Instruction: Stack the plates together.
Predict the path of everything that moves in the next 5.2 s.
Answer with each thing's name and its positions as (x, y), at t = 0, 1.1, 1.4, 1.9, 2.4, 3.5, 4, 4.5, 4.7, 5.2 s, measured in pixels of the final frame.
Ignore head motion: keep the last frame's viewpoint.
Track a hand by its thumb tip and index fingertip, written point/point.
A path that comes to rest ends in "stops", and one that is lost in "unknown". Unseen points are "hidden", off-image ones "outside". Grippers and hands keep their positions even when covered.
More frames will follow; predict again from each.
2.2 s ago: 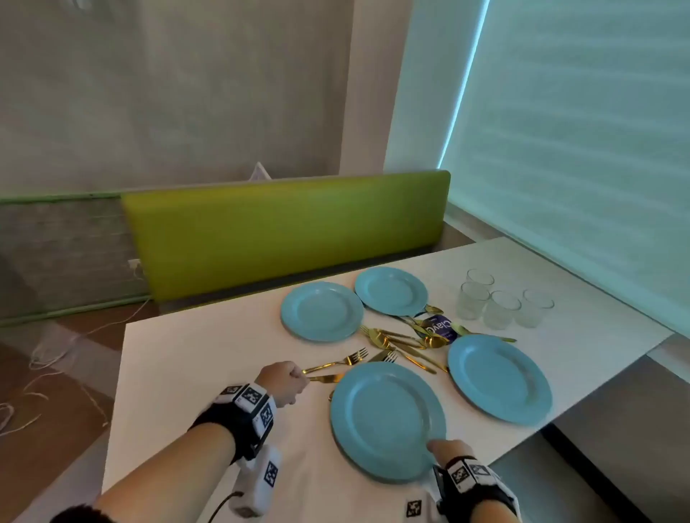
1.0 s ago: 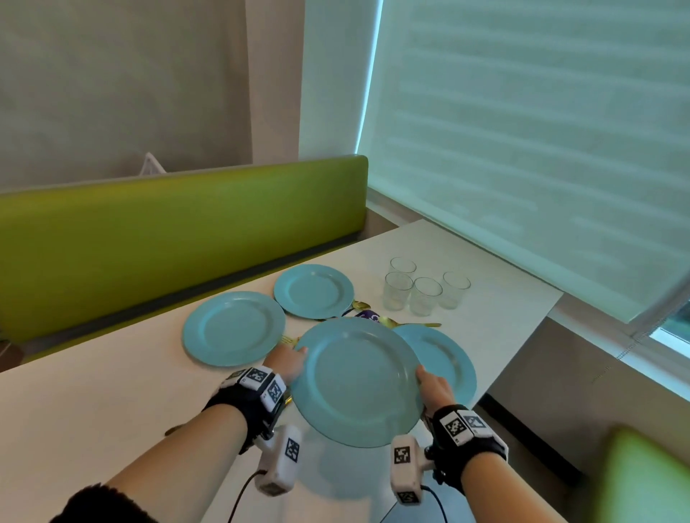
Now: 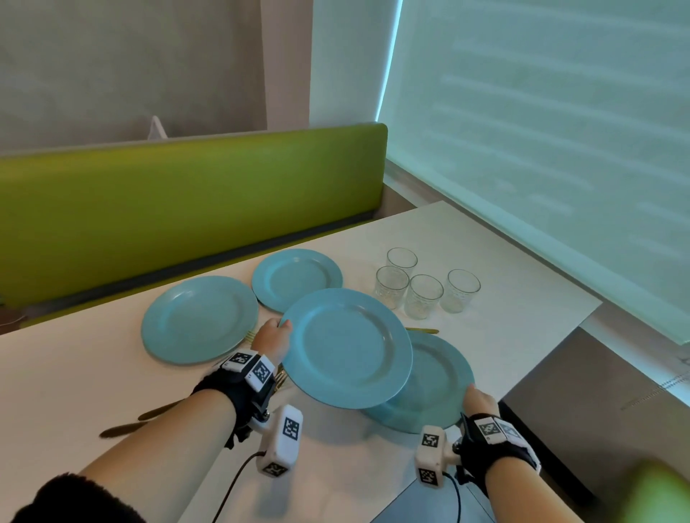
light blue plate: (346, 347) (305, 340) (315, 318) (279, 308) (243, 300) (219, 292) (232, 289) (187, 331) (155, 361) (78, 429)
light blue plate: (199, 318) (199, 318) (199, 318) (179, 314) (211, 300) hidden hidden hidden hidden hidden
left hand: (288, 324)/(289, 331) (238, 316)/(237, 322) (175, 344)/(171, 350) (128, 319)/(133, 329) (150, 305)/(154, 309) (141, 288)/(162, 297) (152, 288)/(177, 295) (79, 328)/(110, 340) (48, 360)/(68, 363) outside
right hand: (459, 388)/(461, 395) (361, 323)/(351, 330) (365, 293)/(358, 302) (327, 275)/(319, 288) (299, 273)/(291, 282) unknown

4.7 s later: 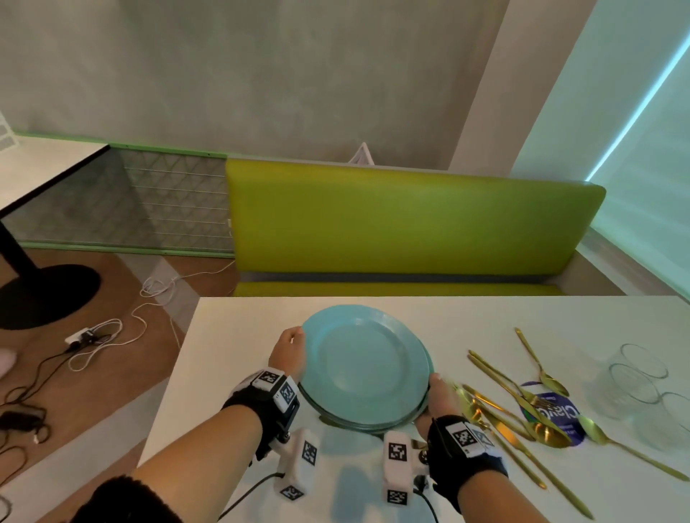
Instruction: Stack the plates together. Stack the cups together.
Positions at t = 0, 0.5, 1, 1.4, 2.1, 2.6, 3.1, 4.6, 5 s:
light blue plate: (364, 363) (302, 392) (280, 388) (275, 380) (261, 360) (259, 353) (258, 349) (255, 343) (255, 343)
clear drinking glass: (625, 390) (625, 390) (625, 390) (625, 390) (625, 390) (625, 390) (625, 390) (625, 390) (607, 377)
left hand: (302, 330)/(307, 335) (241, 365)/(232, 373) (219, 368)/(211, 374) (217, 355)/(210, 365) (204, 341)/(194, 352) (207, 333)/(201, 347) (211, 328)/(192, 326) (508, 333)/(503, 330) (504, 334)/(497, 330)
right hand: (427, 374)/(417, 379) (354, 389)/(346, 397) (319, 392)/(313, 394) (324, 384)/(323, 385) (298, 359)/(308, 363) (292, 349)/(299, 351) (299, 342)/(316, 345) (590, 394)/(622, 403) (577, 383)/(620, 381)

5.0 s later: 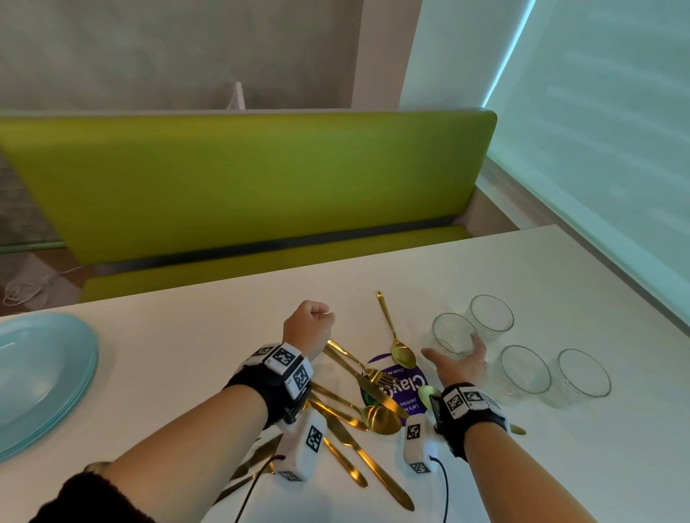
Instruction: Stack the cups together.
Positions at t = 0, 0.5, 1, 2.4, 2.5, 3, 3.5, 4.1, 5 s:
clear drinking glass: (452, 339) (444, 331) (421, 347) (327, 357) (301, 370) outside outside outside outside
clear drinking glass: (520, 374) (520, 374) (520, 374) (456, 363) (413, 378) outside outside outside outside
left hand: (330, 313)/(328, 308) (372, 341)/(362, 316) (432, 382)/(407, 333) (343, 392)/(314, 351) (312, 410)/(288, 362) outside outside outside outside
right hand: (426, 349)/(472, 336) (420, 347)/(456, 330) (408, 382)/(425, 351) (428, 376)/(468, 354) (386, 391)/(428, 362) outside/(123, 482) outside/(1, 514) outside/(4, 477) outside/(8, 458)

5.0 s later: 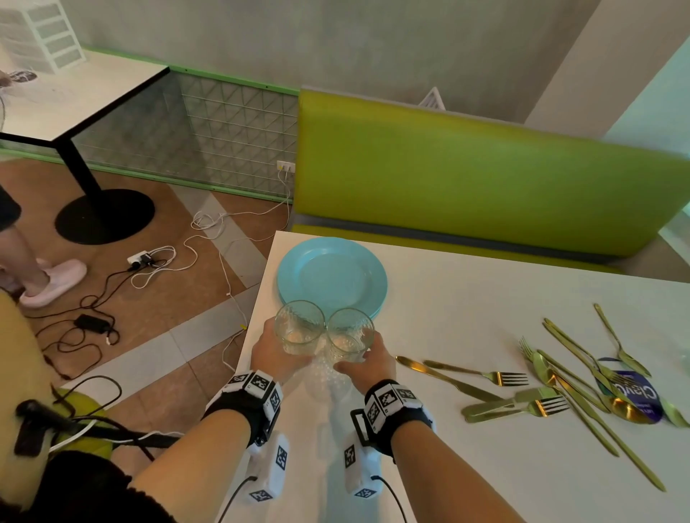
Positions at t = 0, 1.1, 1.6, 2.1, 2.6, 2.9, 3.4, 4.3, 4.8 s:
clear drinking glass: outside outside outside outside outside outside (562, 369) (299, 389) (284, 388)
clear drinking glass: outside outside outside outside outside outside (660, 429) (381, 402) (356, 404)
left hand: (317, 358)/(289, 325) (543, 298)/(535, 276) outside/(687, 341) outside outside outside (594, 410)/(548, 349) (319, 424)/(280, 373) (302, 424)/(267, 373)
right hand: (339, 365)/(362, 331) (631, 405)/(633, 393) outside outside outside outside (620, 437)/(658, 426) (359, 437)/(389, 391) (337, 439)/(366, 391)

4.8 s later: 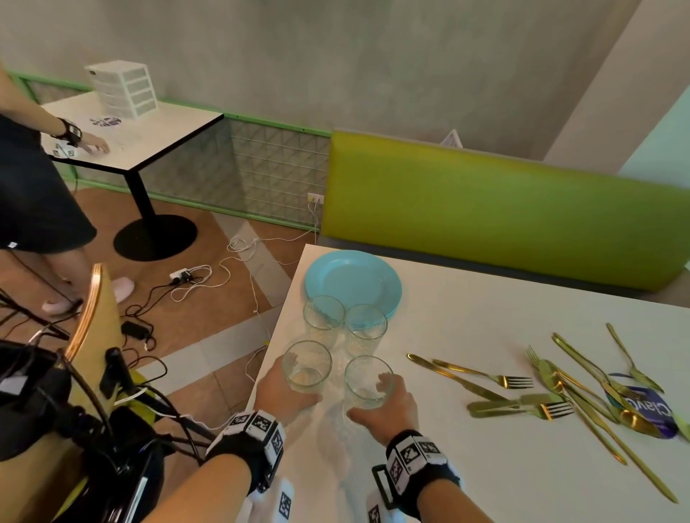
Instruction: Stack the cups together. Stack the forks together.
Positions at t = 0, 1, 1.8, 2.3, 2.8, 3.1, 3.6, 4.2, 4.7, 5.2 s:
clear drinking glass: (306, 368) (313, 358) (314, 352) stops
clear drinking glass: (368, 383) (361, 368) (357, 363) stops
gold fork: (484, 375) (484, 375) (484, 375) (484, 375) (484, 375) (485, 380) (499, 347) (493, 354) (519, 360) (530, 364)
gold fork: (526, 411) (526, 411) (526, 411) (526, 411) (526, 411) (526, 411) (524, 410) (521, 426) (542, 362) (542, 360)
left hand: (320, 398)/(292, 355) (321, 389)/(300, 345) (367, 365)/(295, 304) (483, 347)/(479, 326) (484, 368)/(482, 363) (481, 365)/(479, 367) (501, 345)/(500, 345) (507, 351)/(504, 357) (534, 359)/(536, 373) (534, 355)/(542, 374)
right hand: (350, 412)/(378, 377) (344, 396)/(372, 362) (376, 402)/(411, 357) (546, 431)/(564, 411) (607, 441)/(611, 440) (567, 429)/(574, 430) (528, 407)/(540, 424) (535, 417)/(535, 431) (535, 360)/(539, 371) (534, 365)/(545, 375)

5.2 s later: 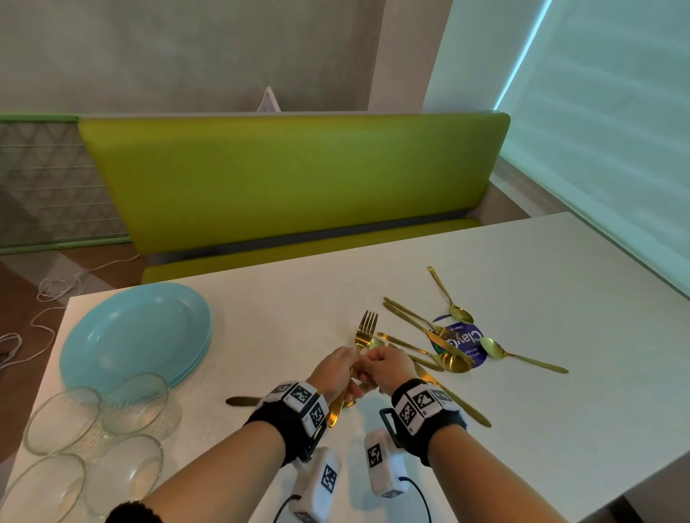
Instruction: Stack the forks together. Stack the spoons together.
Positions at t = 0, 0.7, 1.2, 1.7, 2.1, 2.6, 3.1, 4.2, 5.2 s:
gold fork: (357, 350) (331, 343) (324, 341) (327, 339) (327, 337) (334, 328) (337, 328) (348, 324) (331, 328)
gold fork: (359, 350) (332, 343) (325, 340) (327, 339) (327, 336) (334, 328) (337, 327) (349, 323) (332, 328)
gold fork: (396, 359) (396, 359) (396, 359) (394, 352) (388, 321) (341, 332) (342, 331) (355, 326) (335, 328)
left hand: (351, 347)/(362, 364) (328, 343)/(336, 350) (324, 342)/(333, 347) (327, 343)/(334, 346) (329, 340)/(336, 344) (337, 332)/(346, 338) (341, 327)/(347, 337) (352, 324)/(361, 333) (338, 322)/(342, 329)
right hand: (353, 358)/(361, 368) (420, 351)/(416, 351) (406, 349)/(413, 344) (408, 349)/(411, 349) (393, 330)/(392, 334) (339, 349)/(343, 353) (346, 343)/(355, 346) (352, 346)/(358, 347) (420, 319)/(424, 321)

